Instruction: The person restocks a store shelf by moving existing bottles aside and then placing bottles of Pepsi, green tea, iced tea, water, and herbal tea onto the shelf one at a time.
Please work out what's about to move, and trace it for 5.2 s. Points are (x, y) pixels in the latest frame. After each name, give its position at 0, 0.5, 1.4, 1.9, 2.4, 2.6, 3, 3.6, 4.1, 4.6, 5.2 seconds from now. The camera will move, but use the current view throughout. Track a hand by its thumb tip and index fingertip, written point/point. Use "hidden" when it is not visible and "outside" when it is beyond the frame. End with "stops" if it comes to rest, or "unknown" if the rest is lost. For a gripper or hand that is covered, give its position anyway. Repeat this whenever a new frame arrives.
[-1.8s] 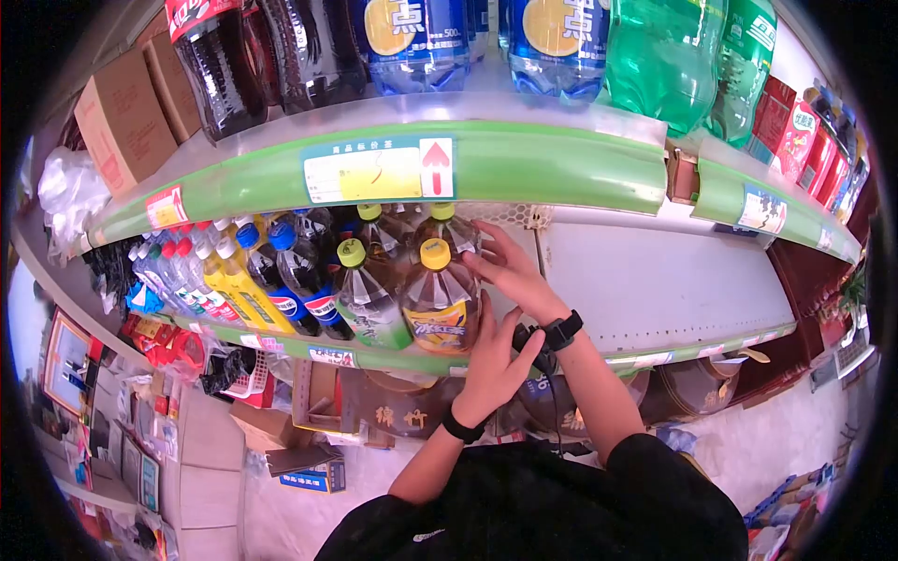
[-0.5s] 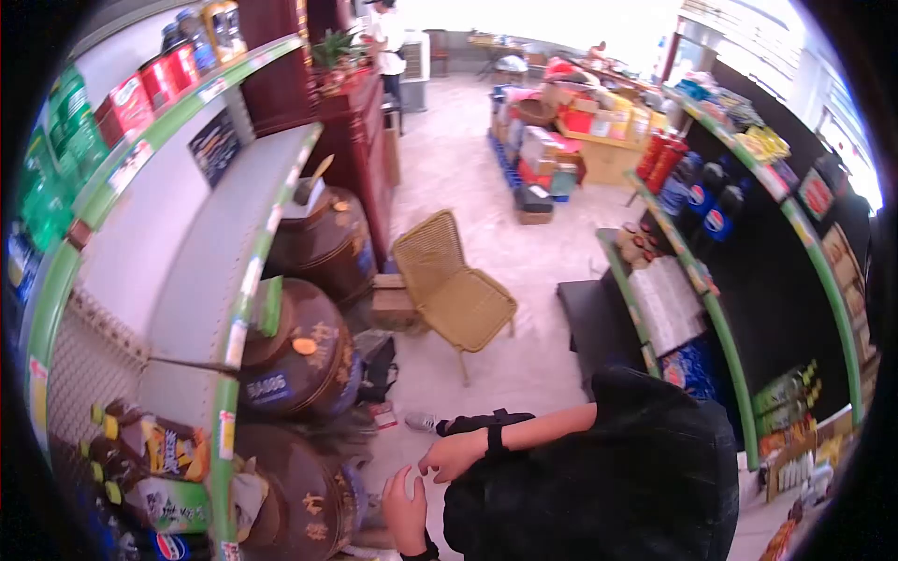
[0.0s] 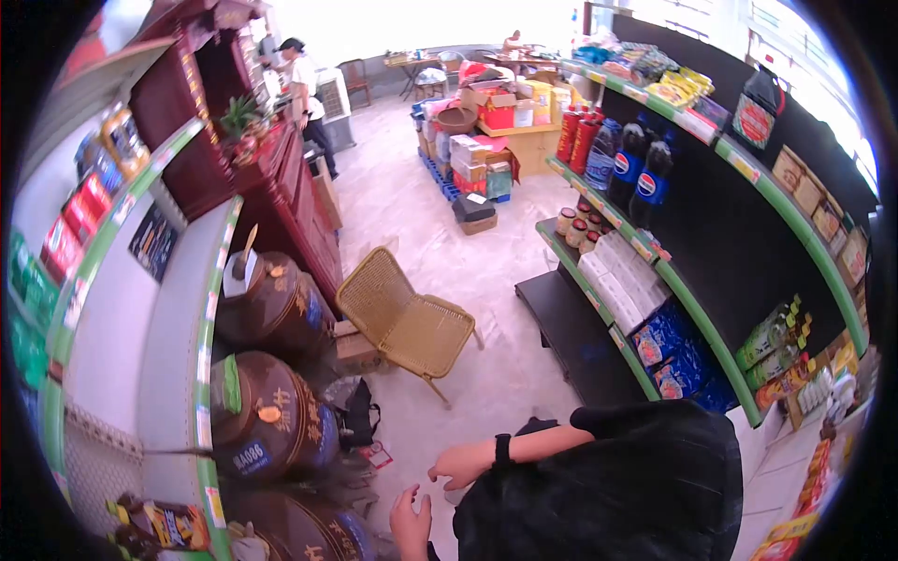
large Pepsi bottle with blue handle: (650, 182) (650, 182) (650, 182) (656, 183) (665, 191) (666, 210) (664, 221) (623, 302) (478, 411) (372, 517) (220, 480)
left hand: (428, 496)/(417, 486) (554, 355)/(546, 345) (641, 219)/(631, 196) (649, 209)/(636, 180) (651, 215)/(642, 182) (658, 218)/(649, 185) (651, 213)/(658, 209) (624, 321)/(596, 291) (501, 424)/(440, 420) (401, 514)/(352, 526) (224, 486)/(194, 503)
right hand: (447, 489)/(433, 480) (571, 380)/(558, 372) (664, 225)/(663, 218) (647, 176)/(661, 172) (654, 183)/(666, 179) (651, 216)/(666, 203) (664, 224)/(683, 195) (624, 334)/(628, 281) (501, 456)/(471, 384) (405, 550)/(335, 503) (222, 481)/(183, 453)

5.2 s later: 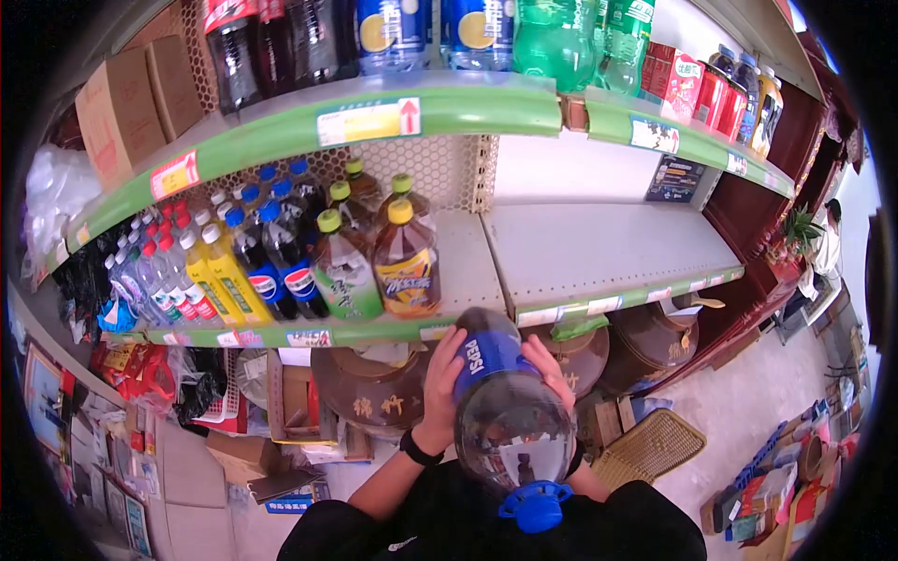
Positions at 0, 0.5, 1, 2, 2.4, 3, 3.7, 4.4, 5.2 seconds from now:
large Pepsi bottle with blue handle: (505, 407) (530, 321) (523, 277) (506, 214) (506, 213) (509, 212) (535, 250) (526, 428) outside
left hand: (488, 382)/(462, 353) (505, 300)/(482, 271) (511, 286)/(458, 254) (508, 264)/(452, 228) (508, 265)/(453, 231) (506, 266)/(458, 227) (512, 289)/(478, 242) (527, 427)/(528, 381) outside
right hand: (508, 417)/(542, 375) (529, 330)/(539, 273) (534, 286)/(522, 228) (509, 256)/(503, 206) (508, 254)/(502, 207) (507, 251)/(505, 205) (525, 296)/(529, 249) (514, 459)/(579, 382) unknown

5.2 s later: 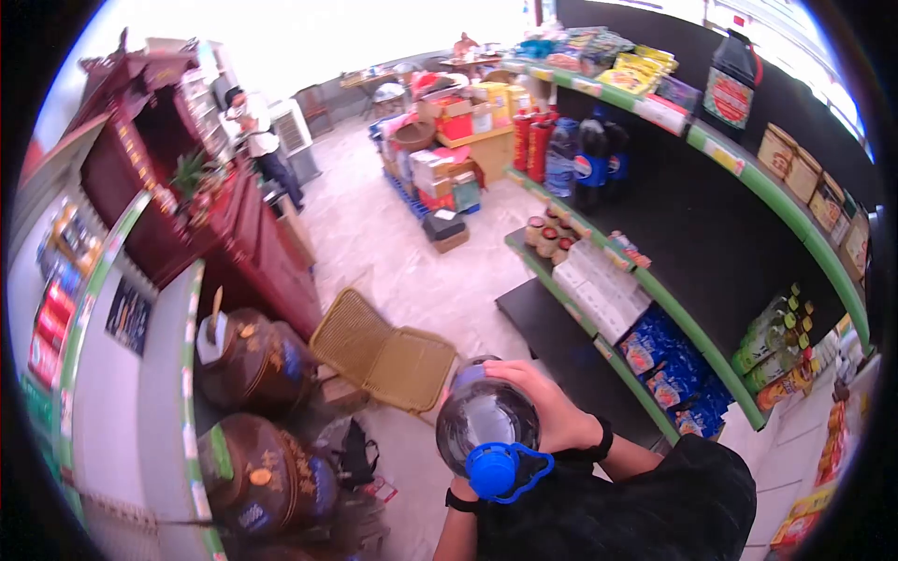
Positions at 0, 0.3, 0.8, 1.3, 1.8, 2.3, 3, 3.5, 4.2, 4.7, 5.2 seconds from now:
large Pepsi bottle with blue handle: (487, 418) (603, 321) (645, 249) (628, 189) (621, 179) stops
green tea bottle: (770, 356) (770, 356) (770, 356) (770, 356) (770, 356) (770, 356) (762, 345) (753, 337) (529, 425) (384, 531) (285, 537)
left hand: (500, 426)/(478, 394) (596, 337)/(583, 308) (628, 250)/(626, 234) (619, 205)/(613, 174) (617, 199)/(609, 173) (648, 206)/(651, 199) (755, 349)/(765, 325) (746, 354)/(748, 337) (545, 443)/(524, 433) (409, 539)/(386, 536) (299, 547)/(271, 551)
right hand: (496, 450)/(486, 373) (612, 337)/(622, 271) (644, 249)/(663, 210) (615, 194)/(641, 174) (618, 182)/(637, 171) (652, 216)/(664, 204) (773, 351)/(785, 343) (757, 355)/(767, 341) (556, 442)/(540, 409) (415, 543)/(392, 523) (298, 542)/(265, 533)

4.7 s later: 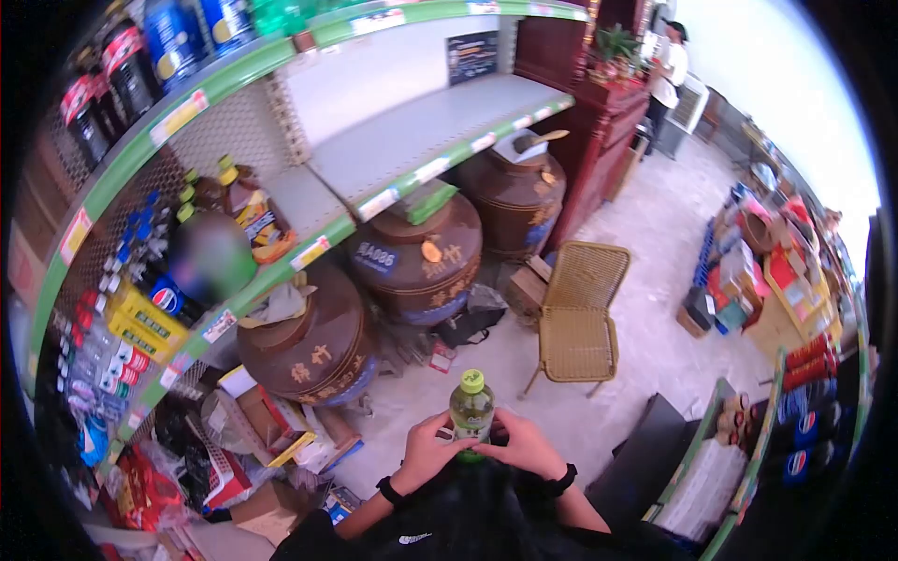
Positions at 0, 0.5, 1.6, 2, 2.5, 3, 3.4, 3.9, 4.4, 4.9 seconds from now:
green tea bottle: (471, 412) (411, 311) (288, 187) stops
left hand: (475, 440)/(464, 415) (410, 334)/(385, 306) (322, 219)/(296, 212) (329, 230)/(309, 217) (351, 307)/(348, 298) (402, 396)/(409, 384) (539, 463)/(552, 452) outside unknown
right hand: (475, 448)/(483, 417) (416, 332)/(404, 292) (306, 205)/(300, 176) (303, 206)/(302, 178) (377, 290)/(368, 279) (438, 426)/(438, 415) (547, 490)/(559, 470) unknown

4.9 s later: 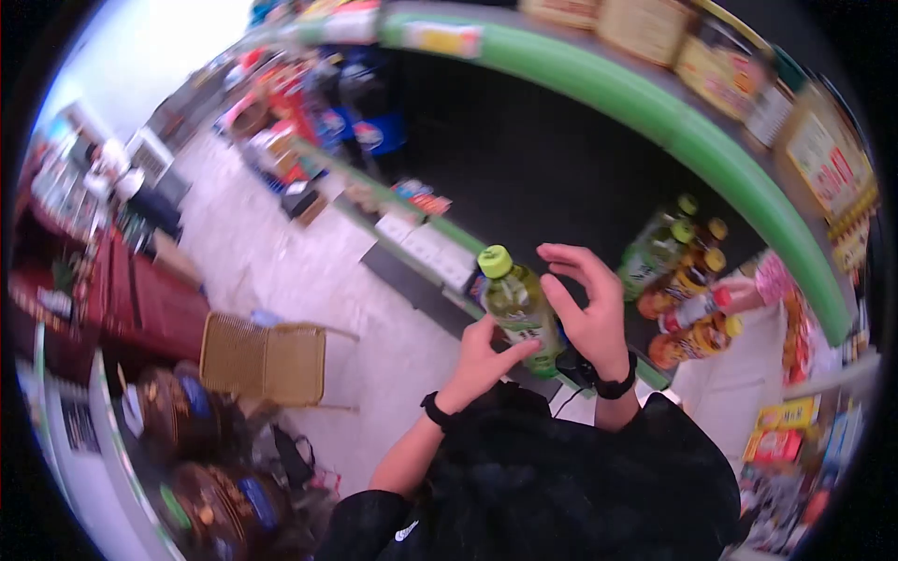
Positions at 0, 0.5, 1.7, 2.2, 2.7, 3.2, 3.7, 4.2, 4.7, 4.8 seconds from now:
green tea bottle: (519, 311) (293, 527) (136, 557) hidden hidden hidden hidden hidden hidden hidden
left hand: (534, 344)/(525, 315) (308, 530)/(300, 520) outside outside outside outside outside outside/(302, 558) (314, 448)/(308, 433) (328, 425)/(324, 409)
right hand: (542, 280)/(545, 248) (316, 530)/(301, 510) outside/(149, 559) outside outside outside (292, 560)/outside (317, 531)/(317, 527) (321, 450)/(312, 437) (339, 434)/(332, 417)

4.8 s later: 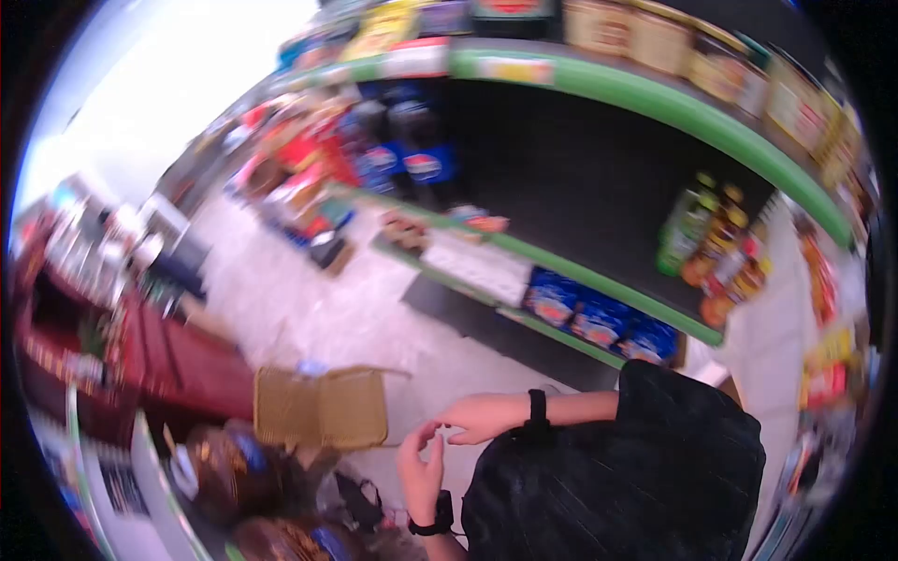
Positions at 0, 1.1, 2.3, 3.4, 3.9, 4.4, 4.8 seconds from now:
green tea bottle: (683, 234) (675, 237) outside hidden hidden hidden hidden
left hand: (439, 438)/(431, 424) (675, 247)/(670, 233) outside outside outside outside outside
right hand: (453, 443)/(440, 430) (675, 222)/(676, 202) outside unknown

